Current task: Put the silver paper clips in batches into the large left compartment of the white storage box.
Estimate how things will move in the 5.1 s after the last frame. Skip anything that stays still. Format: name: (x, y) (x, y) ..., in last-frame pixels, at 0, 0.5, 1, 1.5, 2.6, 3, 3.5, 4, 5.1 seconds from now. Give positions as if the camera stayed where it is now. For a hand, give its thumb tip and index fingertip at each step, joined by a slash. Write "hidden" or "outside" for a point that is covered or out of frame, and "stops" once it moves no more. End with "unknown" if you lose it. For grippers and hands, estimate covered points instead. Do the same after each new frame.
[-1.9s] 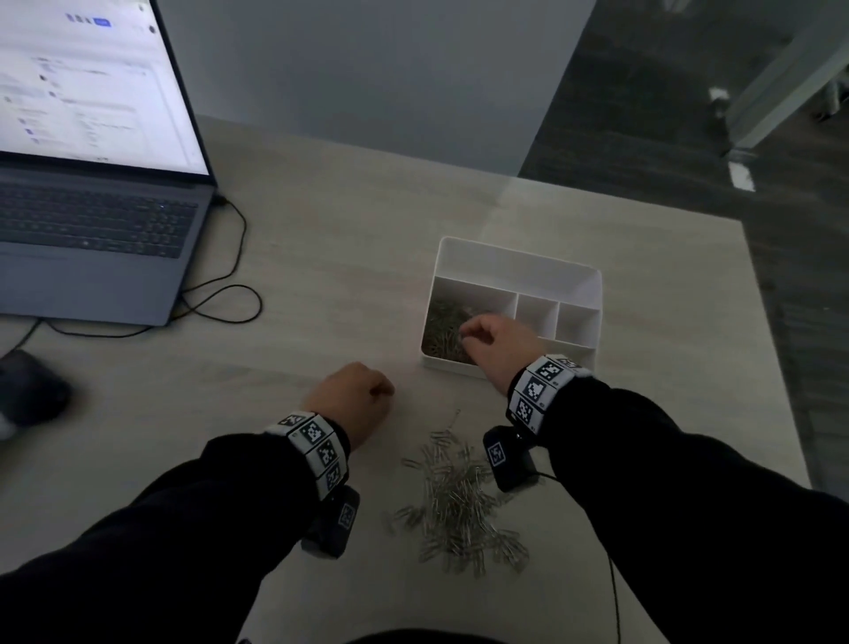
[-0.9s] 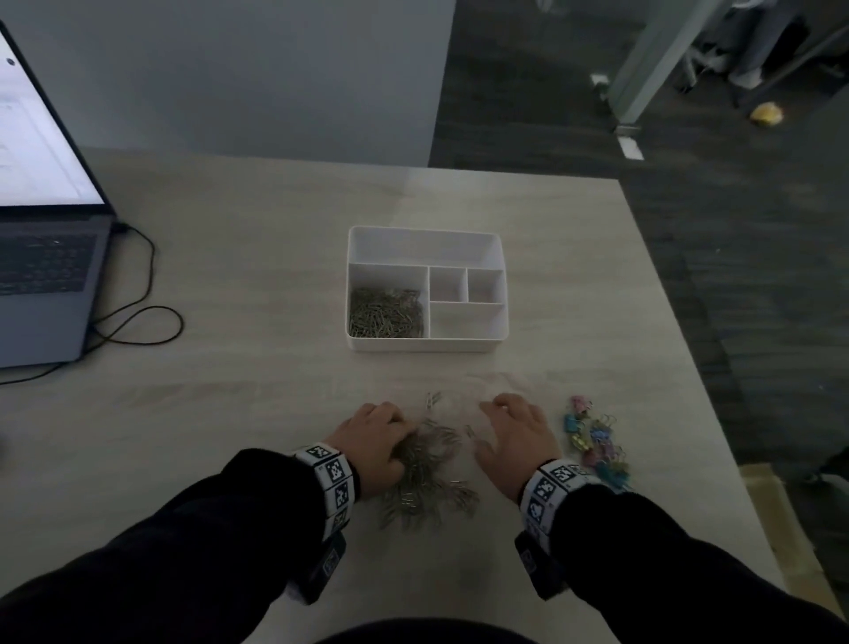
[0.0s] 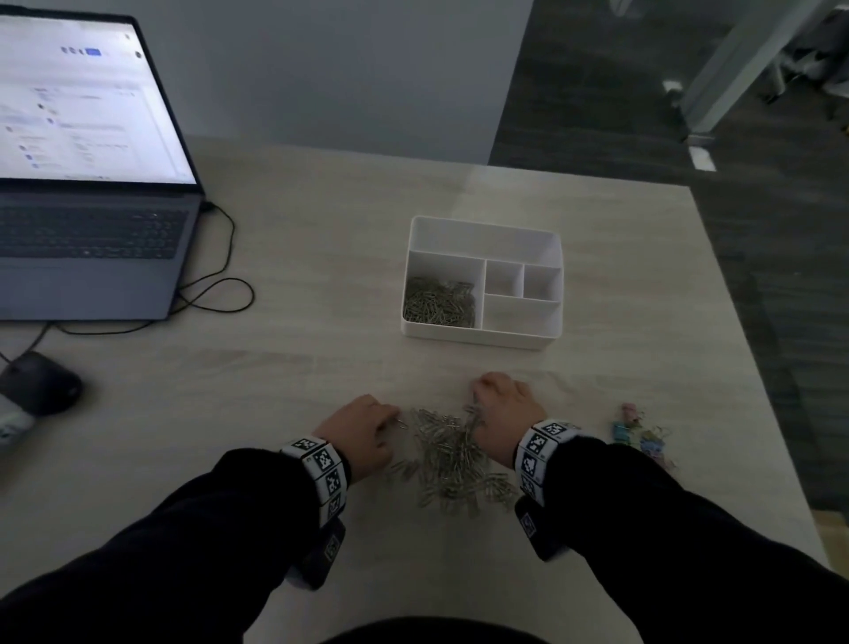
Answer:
bunch of silver paper clips: (447, 458) (450, 457) (448, 450) (452, 444) (444, 300) (457, 468) (457, 468) (462, 465) (454, 451)
left hand: (387, 447)/(397, 412) (393, 475)/(383, 447) (434, 484)/(421, 394) (449, 444)/(448, 423) (438, 287)/(440, 281) (426, 286)/(431, 282) (451, 406)/(457, 363) (449, 445)/(459, 423) (445, 518)/(431, 412)
right hand: (474, 428)/(470, 390) (488, 484)/(489, 424) (463, 484)/(474, 406) (461, 448)/(456, 427) (451, 299)/(450, 294) (470, 294)/(457, 284) (531, 382)/(511, 363) (517, 455)/(509, 416) (466, 495)/(480, 405)

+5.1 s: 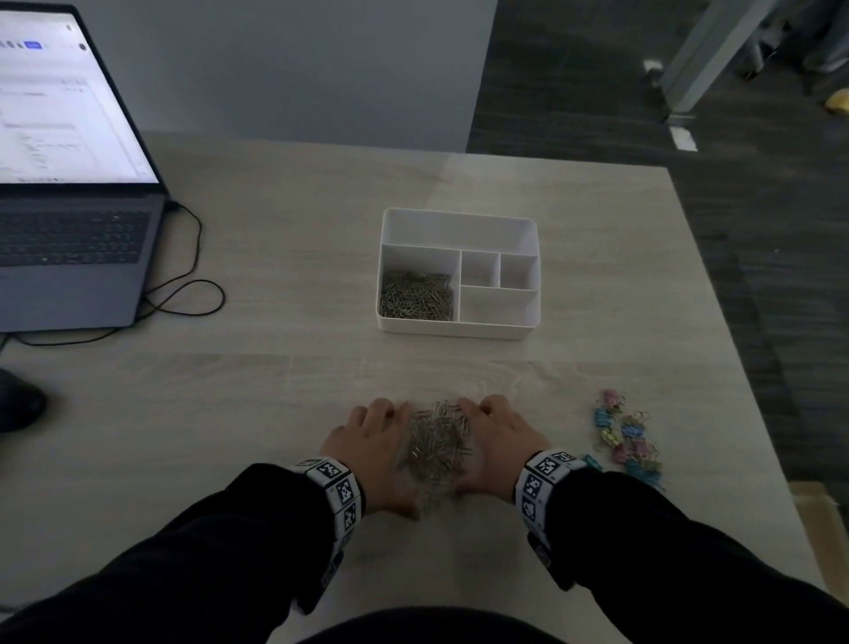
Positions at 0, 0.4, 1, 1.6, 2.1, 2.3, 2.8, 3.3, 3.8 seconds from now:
bunch of silver paper clips: (436, 446) (435, 442) (435, 418) (420, 309) (420, 283) (434, 434) (436, 440) (431, 449) (429, 444)
left hand: (426, 515)/(410, 408) (426, 451)/(429, 418) (429, 416)/(433, 411) (420, 311)/(416, 306) (408, 278)/(414, 273) (410, 296)/(417, 295) (417, 444)/(426, 405) (411, 465)/(417, 416) (415, 456)/(425, 407)
right hand: (447, 490)/(460, 399) (441, 460)/(438, 420) (446, 421)/(441, 412) (430, 313)/(427, 307) (430, 285)/(421, 281) (437, 290)/(429, 291) (457, 442)/(446, 412) (459, 460)/(463, 437) (431, 493)/(444, 441)

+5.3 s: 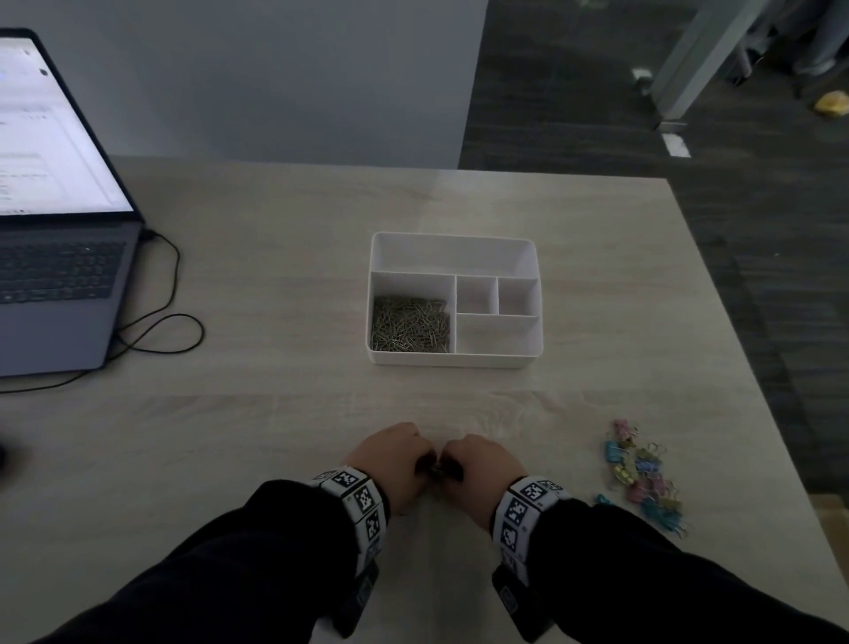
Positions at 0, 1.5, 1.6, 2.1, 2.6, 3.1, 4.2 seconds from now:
bunch of silver paper clips: (436, 467) (430, 487) (430, 487) (435, 486) (432, 484) (438, 489) (412, 321)
left hand: (427, 469)/(431, 464) (387, 437)/(386, 422) (387, 477)/(382, 453) (414, 499)/(410, 484) (429, 494)/(434, 457) (435, 492)/(430, 483) (402, 319)/(411, 309)
right hand: (441, 474)/(443, 466) (453, 433)/(450, 411) (462, 462)/(461, 425) (455, 511)/(450, 459) (436, 507)/(436, 478) (440, 495)/(440, 483) (419, 327)/(417, 320)

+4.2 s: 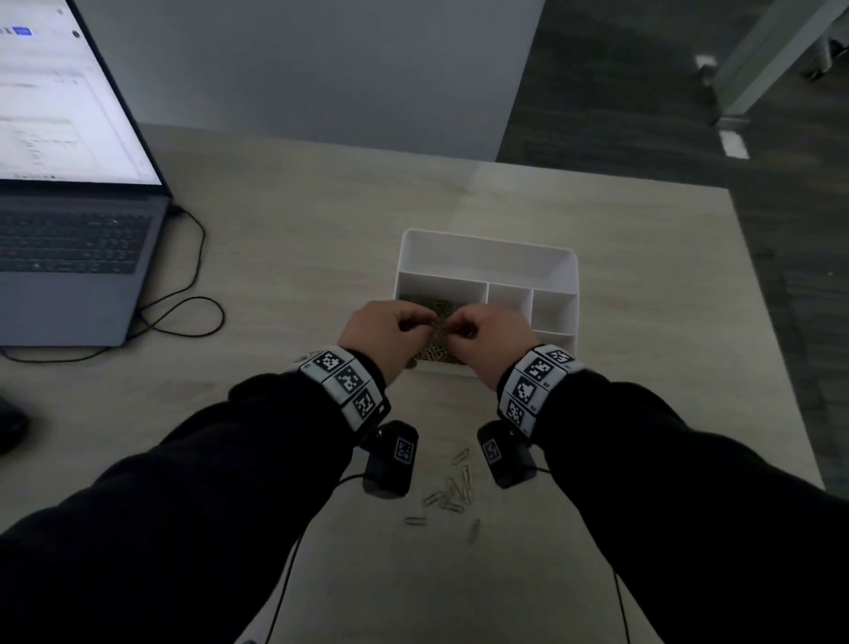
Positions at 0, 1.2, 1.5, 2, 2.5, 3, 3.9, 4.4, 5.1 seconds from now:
bunch of silver paper clips: (438, 329) (461, 500) (461, 500) (464, 498) (437, 331) stops
left hand: (428, 328)/(438, 318) (449, 507)/(457, 491) (457, 505)/(455, 497) (459, 507)/(454, 496) (424, 366)/(425, 360) (429, 388)/(431, 380) (448, 515)/(438, 507) (445, 525)/(430, 506) (422, 320)/(427, 314)
right hand: (445, 338)/(443, 329) (472, 523)/(474, 511) (474, 514)/(476, 507) (471, 507)/(478, 499) (475, 392)/(476, 391) (466, 390)/(461, 378) (477, 528)/(480, 520) (479, 540)/(491, 530) (470, 348)/(467, 348)

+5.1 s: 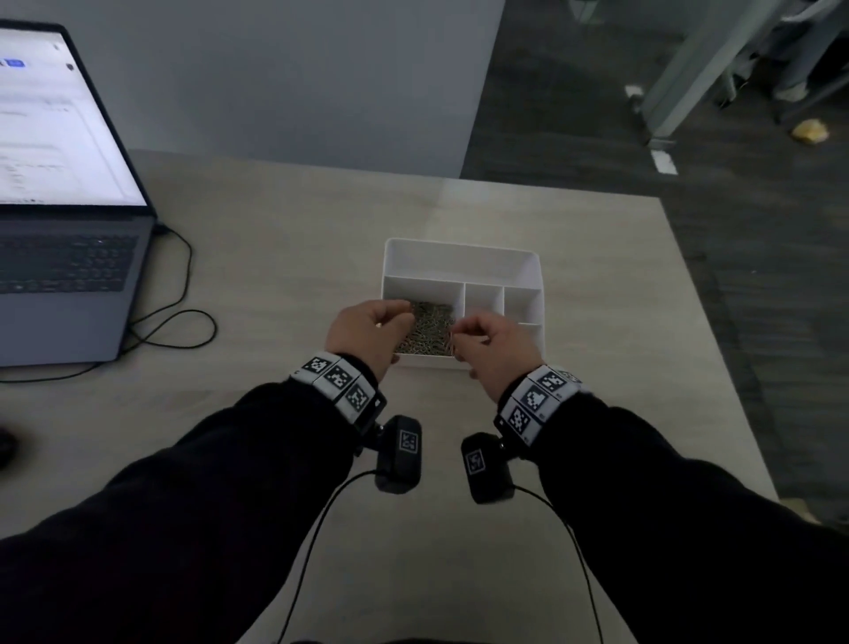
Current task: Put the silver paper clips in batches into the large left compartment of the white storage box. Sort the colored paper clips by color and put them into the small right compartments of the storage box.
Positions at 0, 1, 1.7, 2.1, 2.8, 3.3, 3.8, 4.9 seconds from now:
bunch of colored binder clips: (630, 475) (630, 475) (620, 487) (607, 477) (524, 346) (499, 343) stops
left hand: (410, 315)/(414, 310) (599, 522)/(581, 445) (610, 501)/(610, 474) (592, 498)/(589, 474) (515, 344)/(508, 332) (508, 339)/(502, 328) (503, 348)/(516, 336) (617, 506)/(607, 478)
right hand: (454, 338)/(451, 337) (670, 509)/(672, 479) (650, 515)/(635, 484) (638, 491)/(638, 472) (543, 355)/(549, 343) (516, 349)/(510, 338) (605, 389)/(599, 378) (620, 510)/(607, 486)

